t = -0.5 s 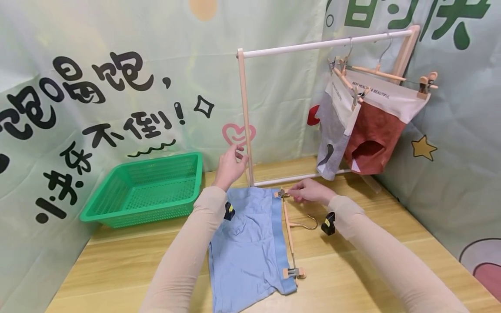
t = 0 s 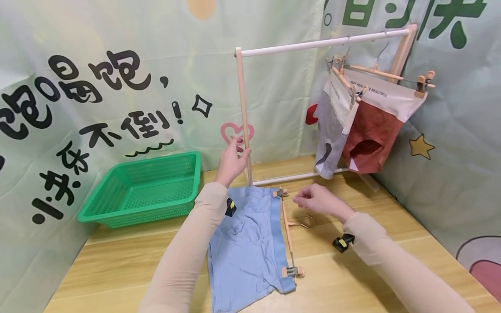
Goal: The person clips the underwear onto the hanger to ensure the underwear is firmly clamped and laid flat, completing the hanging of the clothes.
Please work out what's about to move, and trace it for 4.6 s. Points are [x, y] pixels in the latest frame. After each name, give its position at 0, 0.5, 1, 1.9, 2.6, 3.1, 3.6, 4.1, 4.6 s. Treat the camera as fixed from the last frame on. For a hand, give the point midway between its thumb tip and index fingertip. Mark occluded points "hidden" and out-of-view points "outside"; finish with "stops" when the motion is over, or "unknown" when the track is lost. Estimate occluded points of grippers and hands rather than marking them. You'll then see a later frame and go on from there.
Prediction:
light blue underwear: [248, 247] [248, 247] [248, 247] [277, 239] [298, 205] [301, 160] [301, 133] [307, 126] hidden
wooden clip hanger: [287, 228] [288, 228] [288, 228] [301, 199] [300, 153] [299, 118] [306, 79] [304, 74] hidden
right hand: [300, 204] [300, 244] [297, 248] [313, 216] [317, 174] [310, 129] [314, 91] [314, 85] unknown

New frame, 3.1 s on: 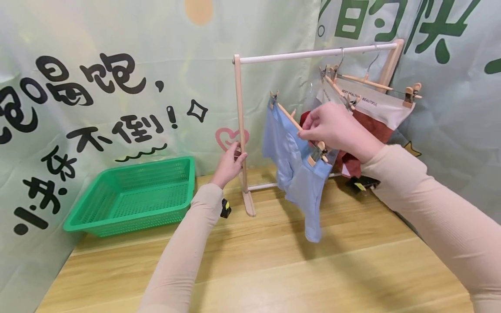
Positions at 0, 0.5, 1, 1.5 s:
light blue underwear: [299, 165] [299, 139] [305, 132] hidden
wooden clip hanger: [297, 124] [303, 87] [302, 82] hidden
right hand: [308, 135] [312, 99] [311, 92] unknown

